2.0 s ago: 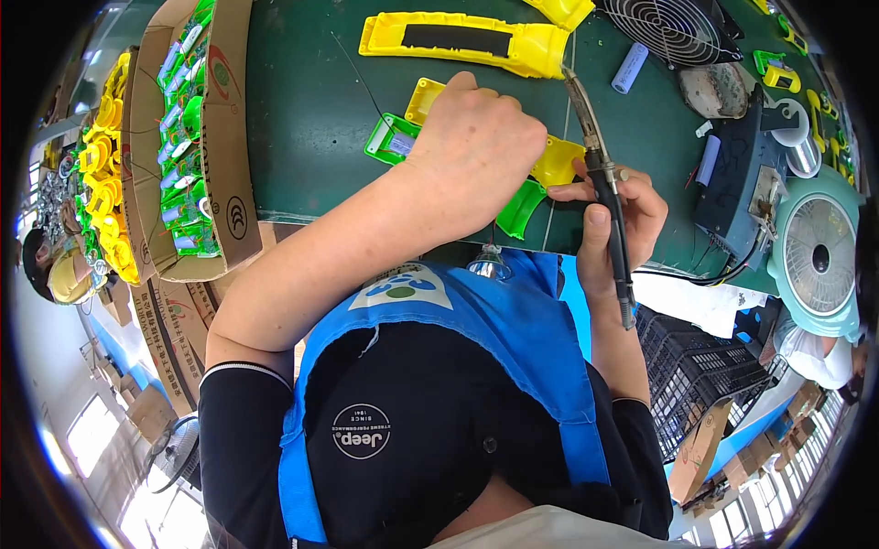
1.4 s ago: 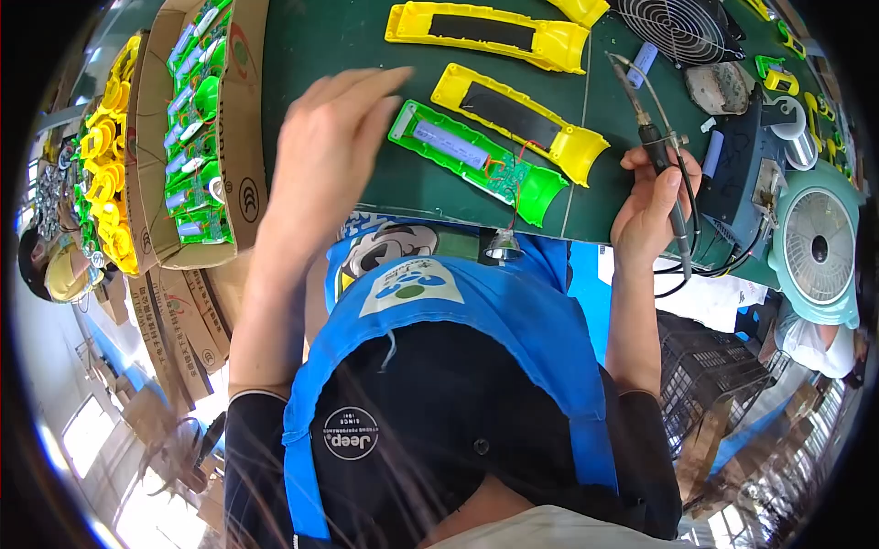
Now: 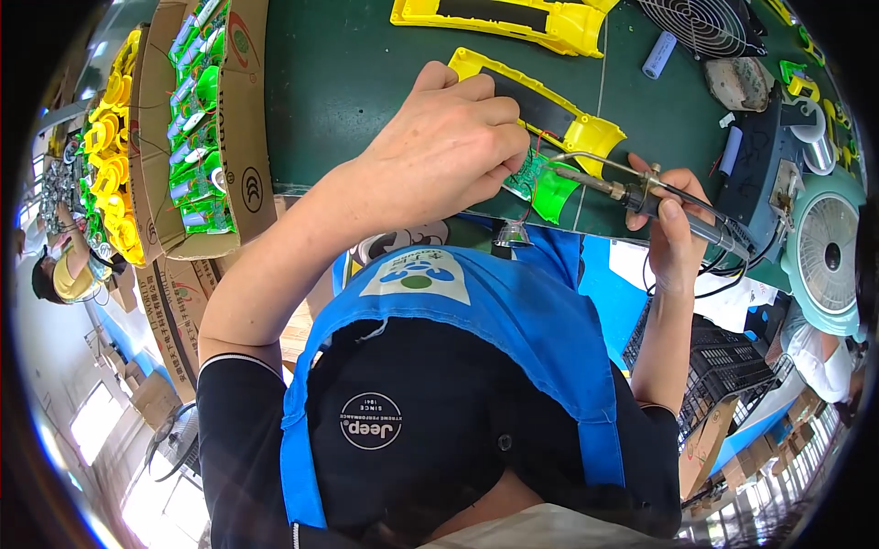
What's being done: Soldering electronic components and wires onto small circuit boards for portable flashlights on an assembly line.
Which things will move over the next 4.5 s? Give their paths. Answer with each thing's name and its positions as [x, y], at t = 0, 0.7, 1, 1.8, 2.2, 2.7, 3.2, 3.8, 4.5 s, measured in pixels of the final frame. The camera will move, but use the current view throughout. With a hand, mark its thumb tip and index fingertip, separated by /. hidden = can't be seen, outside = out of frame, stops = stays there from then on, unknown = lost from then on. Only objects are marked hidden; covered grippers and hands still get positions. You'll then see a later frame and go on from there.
soldering iron: [646, 203] [681, 104] [611, 68] [649, 155] [599, 119] [701, 162] [698, 217] [634, 211] [627, 191]
green flashlight housing with circuit board: [519, 172] [519, 172] [506, 180] outside outside outside hidden hidden hidden
yellow flashlight shell with black panel: [536, 110] [540, 118] [503, 148] outside outside outside hidden hidden hidden
yellow flashlight shell with black panel: [497, 14] [497, 14] [489, 7] [556, 94] [536, 74] [525, 74] stops
green flashlight housing with circuit board: [194, 150] [194, 150] [194, 150] [194, 150] [194, 150] [191, 144] [457, 138] [506, 141] [491, 142]
left hand: [492, 165]/[496, 161] [497, 95]/[516, 74] [440, 178]/[468, 135] outside [161, 179]/[162, 159] [186, 161]/[177, 137] [411, 163]/[419, 128] [501, 131]/[505, 117] [483, 151]/[486, 147]
right hand: [659, 198]/[652, 184] [631, 103]/[681, 71] [591, 49]/[602, 26] [637, 168]/[651, 160] [592, 127]/[607, 118] [716, 215]/[716, 168] [724, 242]/[710, 210] [643, 213]/[640, 197] [645, 193]/[645, 176]

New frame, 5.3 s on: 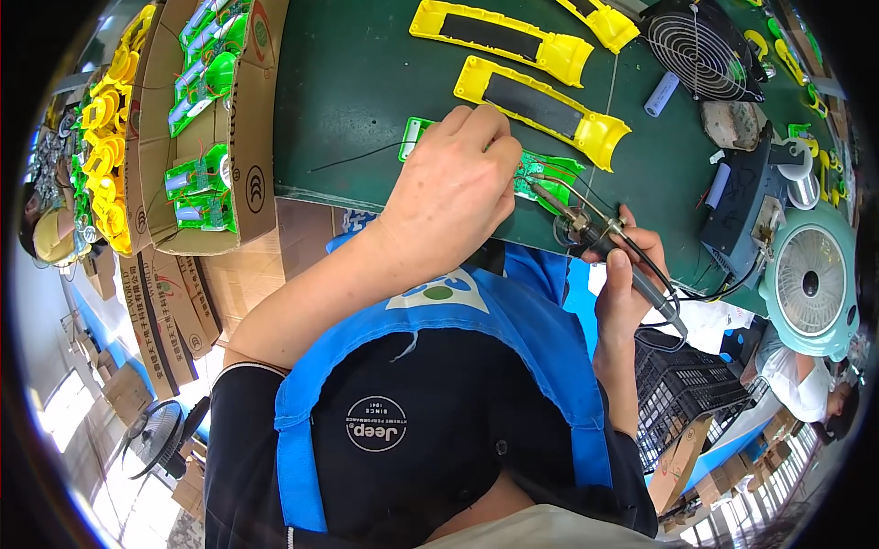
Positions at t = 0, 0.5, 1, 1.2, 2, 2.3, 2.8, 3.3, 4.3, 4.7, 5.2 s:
soldering iron: [608, 250] [607, 249] [629, 250] [644, 241] [691, 216] [604, 168] [623, 169] [615, 173] [635, 178] [636, 172] [651, 138]
yellow flashlight shell with black panel: [538, 108] [538, 108] [538, 108] [538, 108] [538, 108] [538, 120] [545, 140] [545, 140] [545, 140] [545, 140] [553, 138]
left hand: [496, 175]/[498, 170] [496, 176]/[498, 169] [496, 176]/[498, 169] [495, 176]/[497, 170] [565, 182]/[570, 173] [469, 117]/[463, 112] [491, 118]/[489, 116] [494, 118]/[489, 118] [497, 117]/[489, 118] [495, 116]/[499, 114] [514, 181]/[530, 167]
right hand: [613, 246]/[618, 238] [604, 252]/[616, 242] [636, 250]/[639, 234] [640, 255]/[657, 233] [679, 239]/[703, 213] [578, 168]/[603, 145] [632, 161]/[624, 155] [616, 161]/[614, 158] [651, 189]/[649, 172] [653, 188]/[650, 168] [662, 157]/[664, 138]

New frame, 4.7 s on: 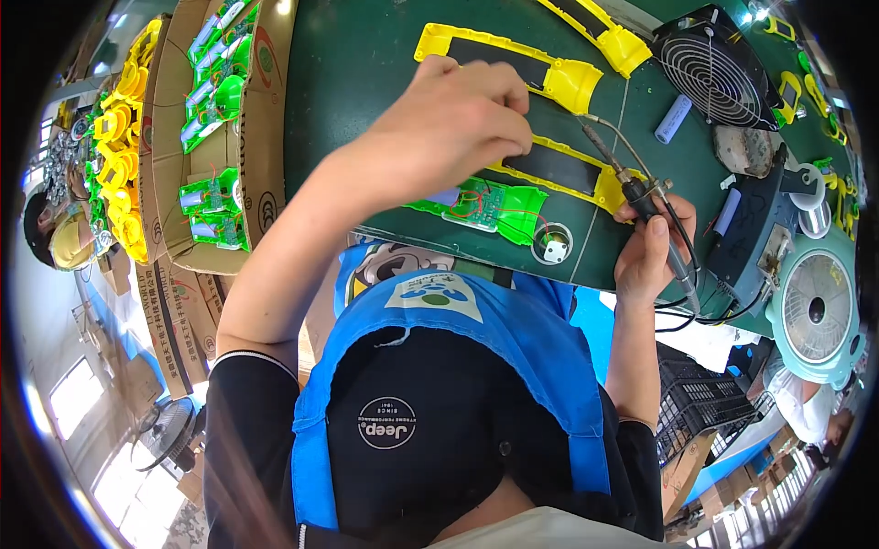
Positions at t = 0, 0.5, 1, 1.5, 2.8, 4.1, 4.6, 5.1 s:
soldering iron: [643, 203] [659, 169] [649, 202] [662, 215] [673, 225] [642, 201] [654, 245] [627, 243]
yellow flashlight shell with black panel: [556, 167] [561, 167] [527, 175] [527, 175] [527, 175] [514, 169] stops
left hand: [501, 149]/[505, 146] [517, 215]/[533, 204] [518, 201]/[534, 191] [521, 186]/[525, 182] [520, 178]/[519, 177] [435, 218]/[421, 155] [384, 213]/[411, 206] [474, 232]/[478, 233]
right hand: [658, 221]/[658, 199] [669, 190]/[673, 169] [663, 227]/[663, 194] [679, 212]/[663, 200] [688, 229]/[681, 208] [654, 222]/[657, 195] [675, 260]/[669, 230] [639, 239]/[631, 225]

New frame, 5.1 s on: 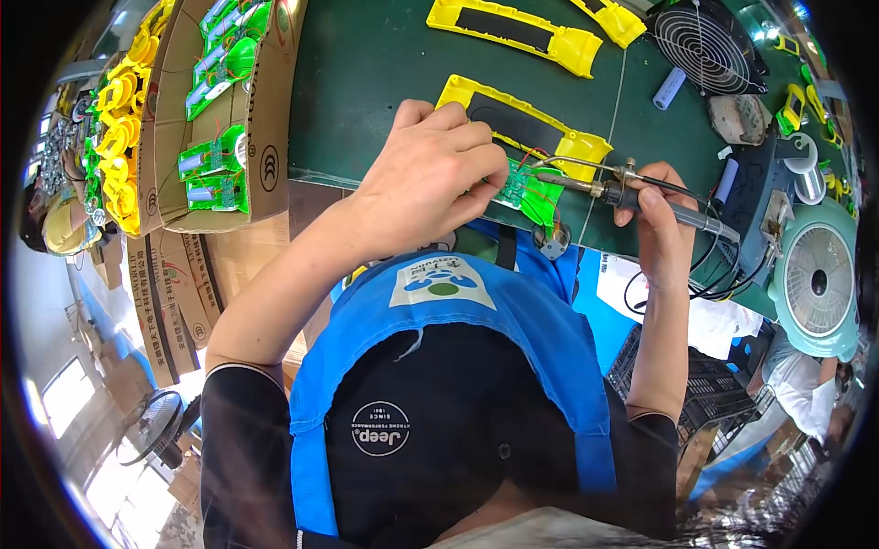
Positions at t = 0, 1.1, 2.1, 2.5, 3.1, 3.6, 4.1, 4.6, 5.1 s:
soldering iron: [635, 198] [636, 205] [603, 127] [595, 135] [591, 123] [594, 88] [671, 206] [620, 202] [612, 198]
yellow flashlight shell with black panel: [522, 128] [522, 128] [394, 49] outside outside outside hidden hidden hidden
green flashlight housing with circuit board: [505, 183] [505, 183] [439, 74] outside outside outside hidden hidden hidden
yellow flashlight shell with black panel: [512, 30] [512, 30] [532, 78] [499, 92] [514, 90] [511, 55] stops
green flashlight housing with circuit board: [220, 82] [220, 82] [220, 82] [220, 82] [215, 81] [189, 58] [490, 118] stops
left hand: [482, 185]/[487, 183] [481, 182]/[483, 180] [367, 127]/[334, 80] outside [191, 97]/[190, 78] [190, 88]/[173, 54] [484, 124]/[501, 84] [492, 132]/[496, 120] [483, 129]/[488, 121]
right hand: [646, 190]/[636, 182] [649, 203]/[639, 186] [571, 120]/[599, 93] [571, 133]/[596, 111] [578, 130]/[594, 101] [581, 85]/[595, 60] [680, 221]/[679, 196] [626, 195]/[628, 187] [609, 191]/[614, 184]

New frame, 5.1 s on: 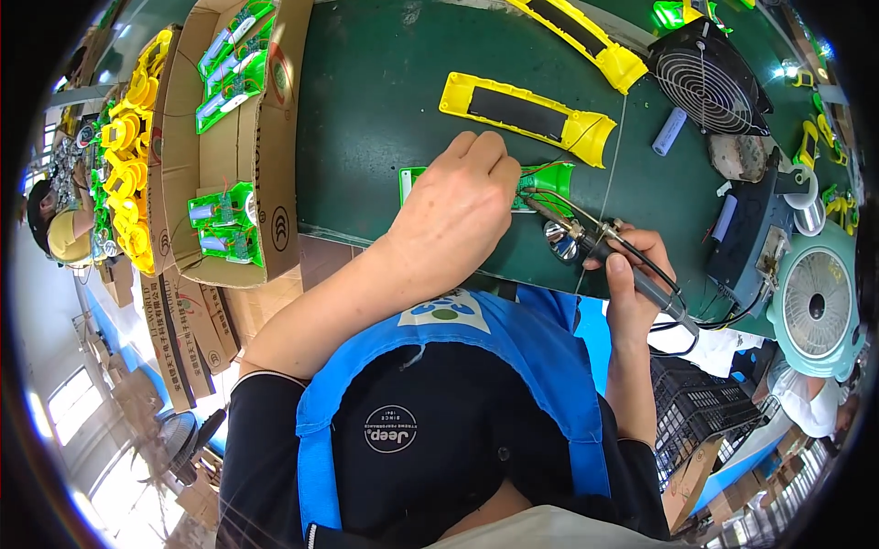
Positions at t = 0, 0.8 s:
soldering iron: [614, 258] [640, 239]
right hand: [611, 253]/[616, 243] [648, 254]/[656, 229]

